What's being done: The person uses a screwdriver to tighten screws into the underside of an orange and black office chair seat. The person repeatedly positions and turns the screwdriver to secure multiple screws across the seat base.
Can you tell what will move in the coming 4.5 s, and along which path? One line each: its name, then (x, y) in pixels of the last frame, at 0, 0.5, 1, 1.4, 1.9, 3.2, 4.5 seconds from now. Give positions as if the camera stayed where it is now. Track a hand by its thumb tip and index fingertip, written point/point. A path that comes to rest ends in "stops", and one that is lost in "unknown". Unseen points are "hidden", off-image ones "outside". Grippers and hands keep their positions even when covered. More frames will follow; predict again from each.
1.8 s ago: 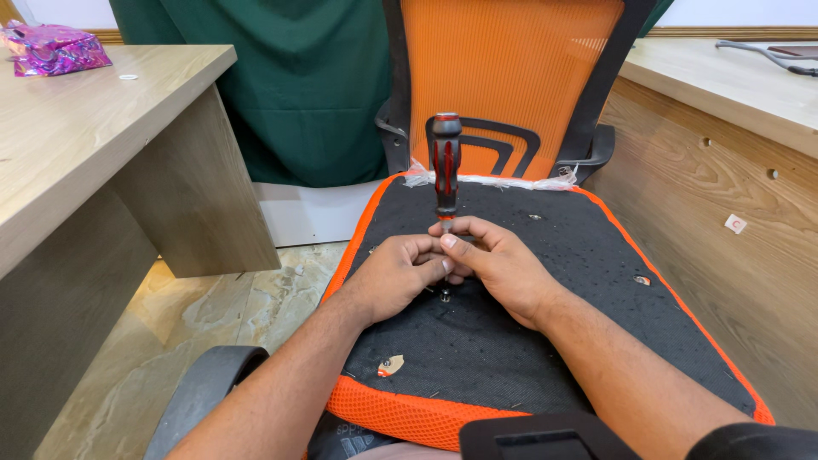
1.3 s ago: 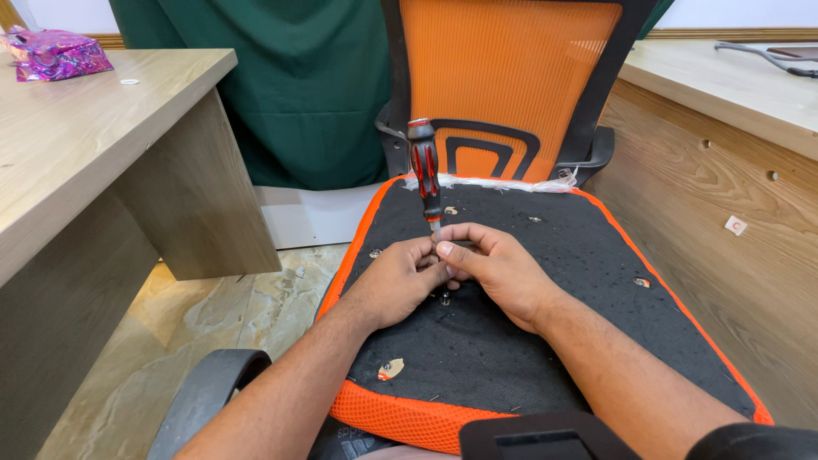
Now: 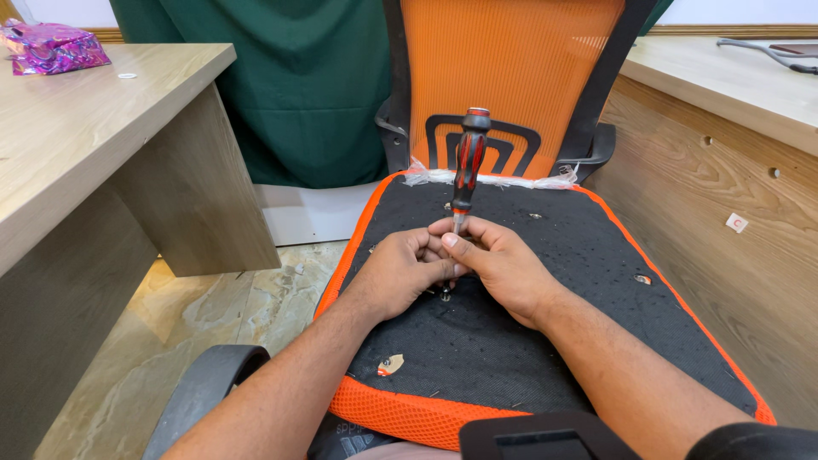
red and black screwdriver: (463, 197) (453, 194) (449, 195) (458, 195) (455, 196) (482, 200) (413, 247)
left hand: (459, 268)/(451, 265) (459, 264)/(453, 259) (458, 262)/(455, 257) (454, 260)/(458, 262) (458, 261)/(463, 256) (462, 272)/(444, 274) (444, 290)/(446, 274)
right hand: (450, 237)/(433, 234) (447, 236)/(430, 236) (447, 234)/(430, 237) (450, 233)/(433, 237) (450, 233)/(432, 239) (458, 224)/(438, 244) (467, 270)/(457, 259)

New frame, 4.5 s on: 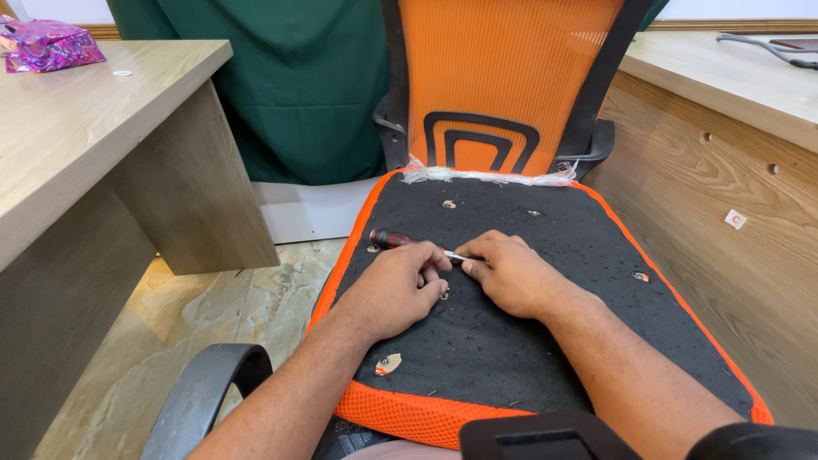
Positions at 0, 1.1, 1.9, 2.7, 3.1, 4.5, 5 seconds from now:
red and black screwdriver: (412, 244) (422, 257) stops
left hand: (443, 288)/(445, 272) (417, 268)/(417, 251) (419, 273)/(419, 249) (416, 268)/(413, 243) stops
right hand: (465, 267)/(455, 256) (437, 293)/(427, 274) (428, 293)/(430, 283) (446, 287)/(443, 286) (435, 290)/(444, 286) (439, 286)/(433, 280) (440, 288)/(436, 282)

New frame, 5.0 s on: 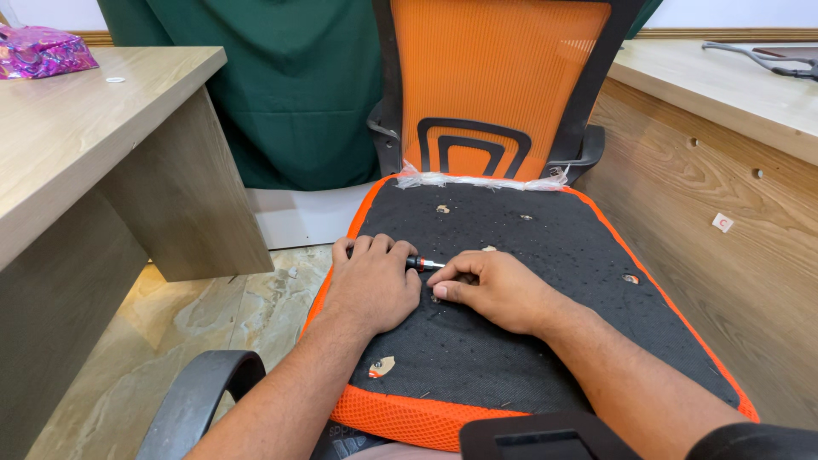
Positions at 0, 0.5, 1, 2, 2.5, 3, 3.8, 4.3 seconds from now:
red and black screwdriver: (415, 262) (415, 263) (415, 262) (415, 263) (416, 263) (416, 261) (419, 264) (458, 219)
left hand: (409, 273)/(407, 252) (409, 273)/(407, 253) (409, 273)/(408, 254) (408, 272)/(408, 254) (410, 274)/(409, 255) (409, 272)/(408, 254) (410, 279)/(413, 252) (425, 288)/(436, 259)
right hand: (434, 292)/(431, 286) (433, 300)/(433, 289) (427, 290)/(419, 286) (425, 292)/(416, 284) (438, 300)/(445, 296) (427, 292)/(416, 284) (448, 285)/(436, 251) (475, 238)/(477, 232)

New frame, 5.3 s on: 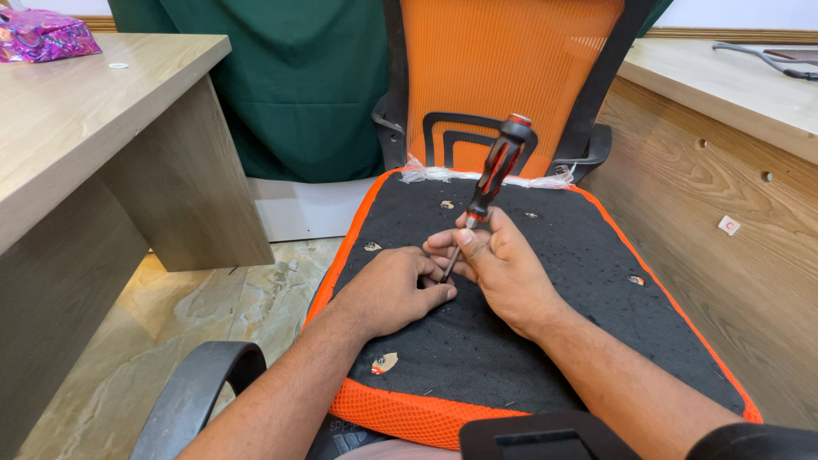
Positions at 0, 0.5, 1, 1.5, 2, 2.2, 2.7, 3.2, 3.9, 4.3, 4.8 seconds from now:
red and black screwdriver: (482, 199) (457, 195) (466, 196) (465, 196) (454, 195) (448, 199) (458, 199) (470, 200) (448, 199) (462, 201) (446, 201)
left hand: (454, 295)/(441, 294) (447, 300)/(426, 270) (448, 300)/(425, 277) (450, 301)/(428, 274) (449, 302)/(426, 279) (450, 302)/(429, 280) (448, 302)/(433, 278) (447, 300)/(428, 282) (448, 304)/(430, 282) (451, 301)/(432, 279) (420, 271)/(425, 275)
right hand: (463, 230)/(456, 224) (449, 238)/(440, 239) (452, 245)/(436, 240) (451, 243)/(439, 240) (446, 242)/(430, 241) (435, 251)/(439, 246) (438, 249)/(445, 248) (441, 250)/(434, 241) (439, 250)/(436, 245) (443, 250)/(441, 248) (433, 254)/(433, 250)

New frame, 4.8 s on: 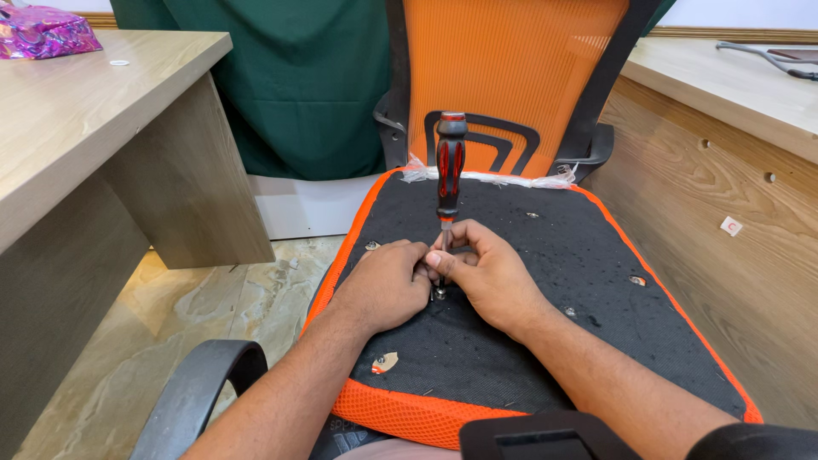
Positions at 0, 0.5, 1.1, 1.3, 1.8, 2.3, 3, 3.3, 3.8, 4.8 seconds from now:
red and black screwdriver: (447, 201) (460, 199) (463, 200) (457, 201) (462, 201) (456, 202) (457, 203) (456, 202) (458, 206) (464, 209)
left hand: (421, 271)/(425, 274) (416, 276)/(423, 270) (430, 288)/(427, 280) (433, 295)/(427, 284) (428, 281)/(424, 277) (428, 285)/(423, 279) (433, 297)/(423, 288) (428, 286)/(424, 282) (428, 290)/(424, 282) (436, 298)/(423, 293)
right hand: (434, 254)/(434, 249) (444, 249)/(433, 243) (450, 247)/(435, 245) (440, 252)/(438, 250) (445, 253)/(434, 245) (448, 251)/(433, 248) (438, 254)/(438, 252) (440, 253)/(432, 250) (438, 260)/(439, 260) (441, 249)/(432, 247)

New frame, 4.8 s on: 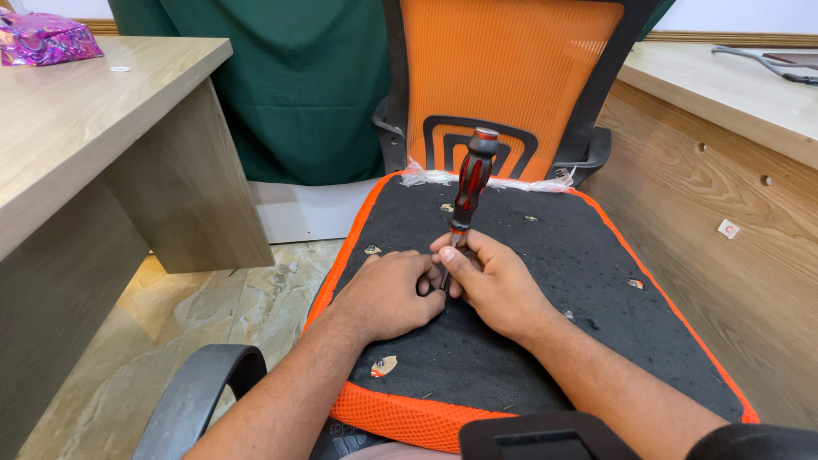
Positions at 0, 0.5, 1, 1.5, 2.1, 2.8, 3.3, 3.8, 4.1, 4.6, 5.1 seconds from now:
red and black screwdriver: (464, 213) (456, 211) (450, 211) (447, 210) (451, 212) (463, 210) (464, 211) (470, 210) (459, 216) (467, 214) (456, 210)
right hand: (442, 253)/(433, 251) (445, 251)/(431, 250) (447, 250)/(431, 251) (441, 250)/(426, 250) (443, 237)/(432, 217) (452, 222)/(442, 212) (445, 224)/(450, 220) (455, 217)/(449, 211) (434, 229)/(447, 219) (445, 227)/(455, 222) (453, 226)/(441, 222)

